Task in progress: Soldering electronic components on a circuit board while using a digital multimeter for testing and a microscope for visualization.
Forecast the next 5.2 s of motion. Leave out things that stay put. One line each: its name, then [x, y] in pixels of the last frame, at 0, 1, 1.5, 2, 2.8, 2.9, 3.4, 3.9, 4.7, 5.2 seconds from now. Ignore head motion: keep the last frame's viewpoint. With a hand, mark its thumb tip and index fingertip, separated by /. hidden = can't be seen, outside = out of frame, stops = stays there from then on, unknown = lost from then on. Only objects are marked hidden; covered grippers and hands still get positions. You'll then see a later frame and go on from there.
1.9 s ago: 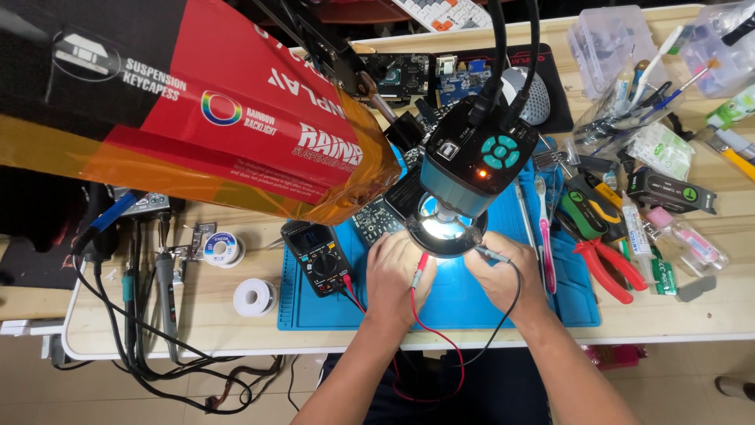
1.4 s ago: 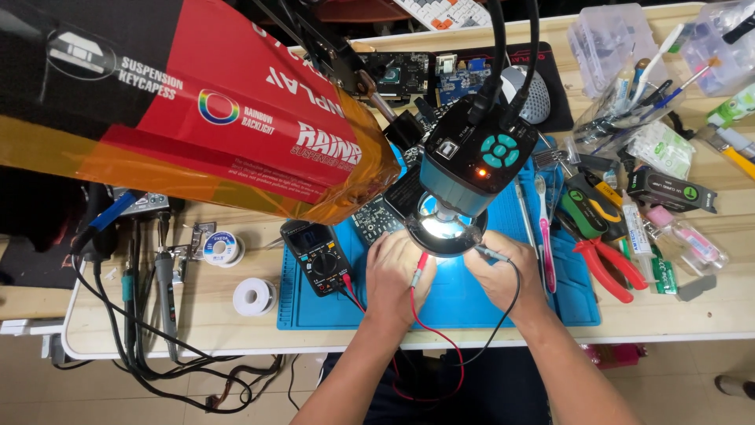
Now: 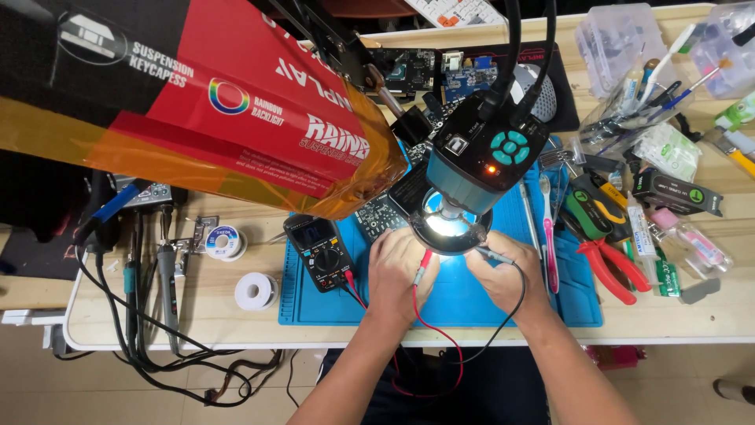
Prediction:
black multimeter probe: [488, 251] [489, 250] [489, 249] [488, 249] [491, 237] [493, 234] stops
right hand: [477, 248]/[487, 264] [478, 248]/[484, 261] [479, 247]/[486, 261] [479, 248]/[486, 263] [479, 240]/[477, 243] [467, 230]/[466, 230] [453, 223]/[455, 222] [450, 225]/[453, 221] [448, 226]/[456, 229] [449, 225]/[455, 228]

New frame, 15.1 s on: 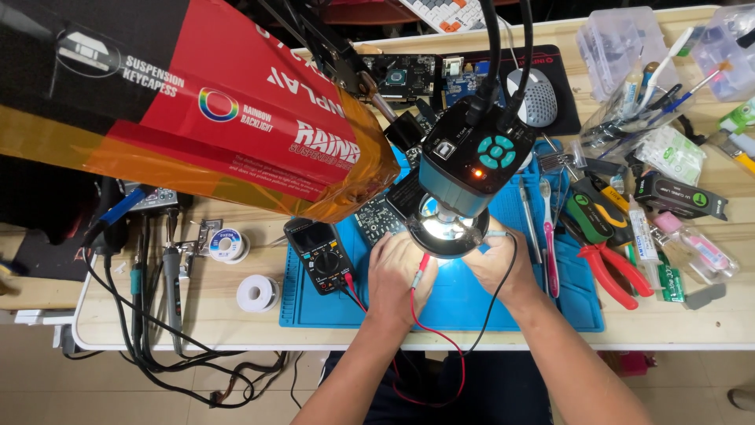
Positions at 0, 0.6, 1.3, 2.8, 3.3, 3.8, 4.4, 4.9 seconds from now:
red multimeter probe: [422, 266] [422, 266] [438, 271] [324, 408] hidden hidden hidden hidden
black multimeter probe: [488, 233] [488, 232] [540, 262] hidden hidden hidden hidden hidden
blue-handled soldering iron: [123, 207] [123, 207] [123, 207] [123, 207] [120, 205] outside outside [509, 327]
left hand: [434, 258]/[427, 245] [433, 258]/[426, 247] [435, 272]/[435, 265] [109, 341]/[127, 325] [98, 248]/[73, 239] outside outside [429, 307]/[413, 268]
right hand: [446, 230]/[452, 230] [444, 228]/[452, 231] [521, 255]/[524, 244] outside/[349, 387] outside/[353, 406] outside outside [504, 339]/[500, 308]

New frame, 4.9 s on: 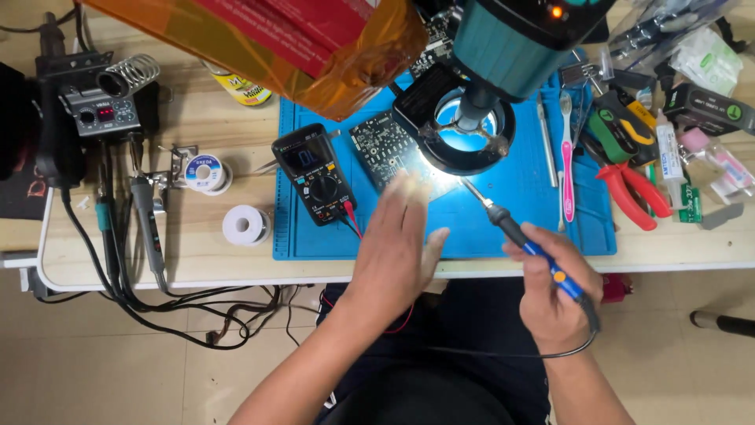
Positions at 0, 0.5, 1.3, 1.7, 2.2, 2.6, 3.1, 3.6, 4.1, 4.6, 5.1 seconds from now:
blue-handled soldering iron: [531, 249] [528, 216] [529, 223] stops
left hand: [446, 230]/[430, 186] [439, 196]/[399, 143] stops
right hand: [534, 258]/[526, 228] [504, 200]/[502, 182] stops

